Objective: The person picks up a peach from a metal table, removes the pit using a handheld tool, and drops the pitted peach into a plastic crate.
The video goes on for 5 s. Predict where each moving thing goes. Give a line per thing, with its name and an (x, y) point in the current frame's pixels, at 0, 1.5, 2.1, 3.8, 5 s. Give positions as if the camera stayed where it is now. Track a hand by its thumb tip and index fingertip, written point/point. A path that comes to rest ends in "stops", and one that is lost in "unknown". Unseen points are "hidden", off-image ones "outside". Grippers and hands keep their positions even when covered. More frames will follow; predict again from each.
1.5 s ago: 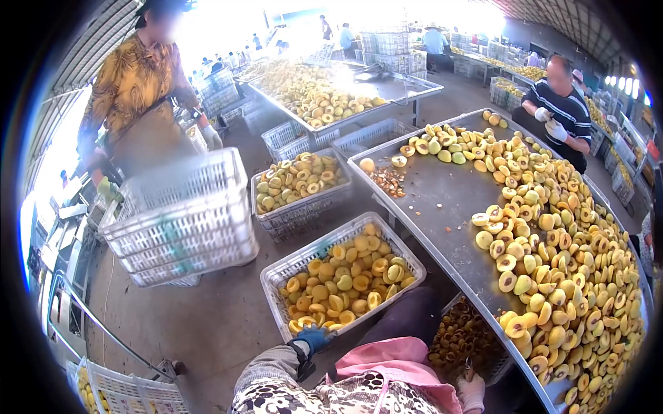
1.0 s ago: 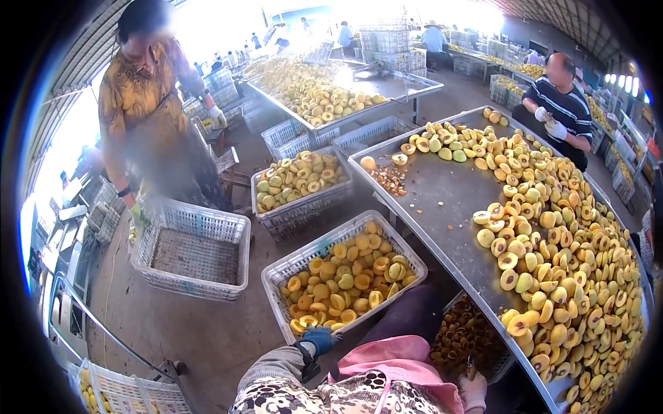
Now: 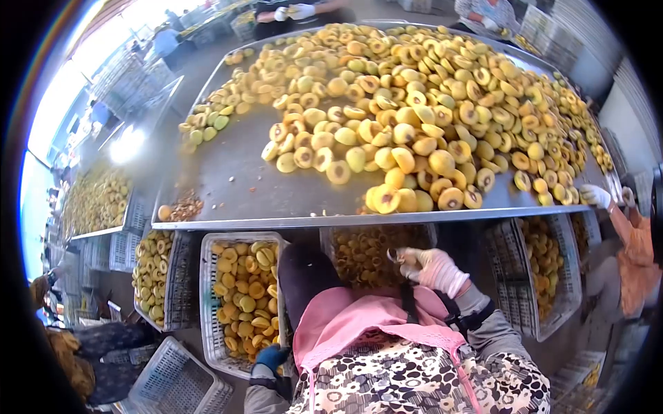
metal pitting tool: (399, 257) (481, 185) (486, 196) (390, 224) (379, 248)
yellow peach half: hidden hidden hidden (263, 231) (355, 242)
left hand: (288, 341)/(276, 344) (352, 158)/(342, 138) (302, 80)/(290, 73) (236, 215)/(259, 198) (363, 241)/(366, 227)
right hand: (404, 266)/(402, 252) (475, 188)/(479, 182) (479, 198)/(478, 185) (378, 240)/(377, 223) (382, 266)/(383, 240)

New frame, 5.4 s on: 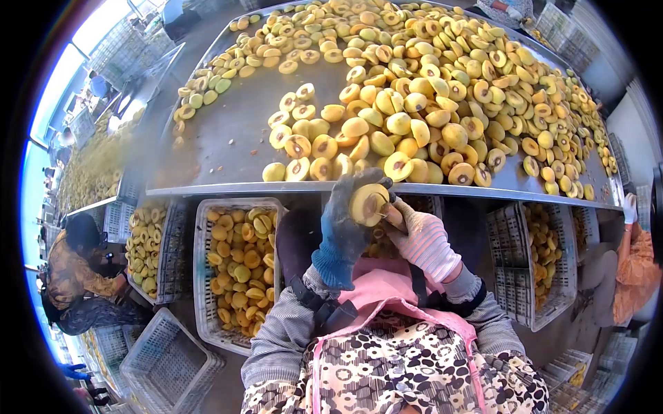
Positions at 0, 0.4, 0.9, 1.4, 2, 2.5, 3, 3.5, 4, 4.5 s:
metal pitting tool: (391, 214) (389, 224) (390, 228) (388, 231) (387, 234) (373, 205) (391, 218) (388, 228) (373, 237) (396, 233)
yellow peach half: (369, 204) (376, 211) (383, 212) (383, 235) hidden hidden hidden hidden hidden hidden
yellow peach half: (273, 173) (273, 173) (273, 173) (273, 173) (279, 171) (312, 180) (369, 207) (376, 209) (328, 220) hidden
left hand: (373, 193)/(370, 172) (374, 189)/(370, 174) (394, 201)/(377, 173) (385, 216)/(388, 204) (286, 166)/(268, 162) (306, 169)/(316, 147) (382, 201)/(379, 177) (384, 198)/(362, 168) (334, 199)/(335, 188) (312, 168)/(295, 159)
right hand: (390, 229)/(392, 191) (392, 236)/(390, 212) (386, 235)/(384, 221) (374, 266)/(362, 258) (396, 238)/(402, 239) (372, 223)/(373, 198) (388, 231)/(392, 206) (383, 237)/(385, 227) (377, 263)/(371, 259) (395, 244)/(405, 239)

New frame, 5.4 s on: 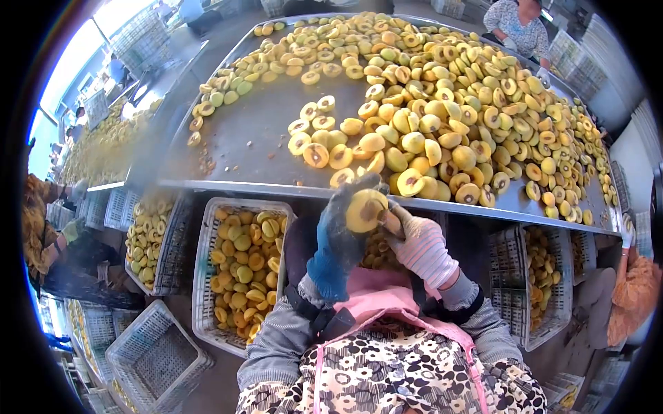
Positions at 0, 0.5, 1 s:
metal pitting tool: (388, 219) (388, 245) (407, 247)
yellow peach half: (366, 210) (386, 222) (285, 227)
left hand: (362, 199)/(371, 176) (376, 198)/(389, 199) (286, 213)/(281, 205)
right hand: (385, 233)/(388, 198) (379, 255)/(375, 243) (416, 251)/(416, 247)

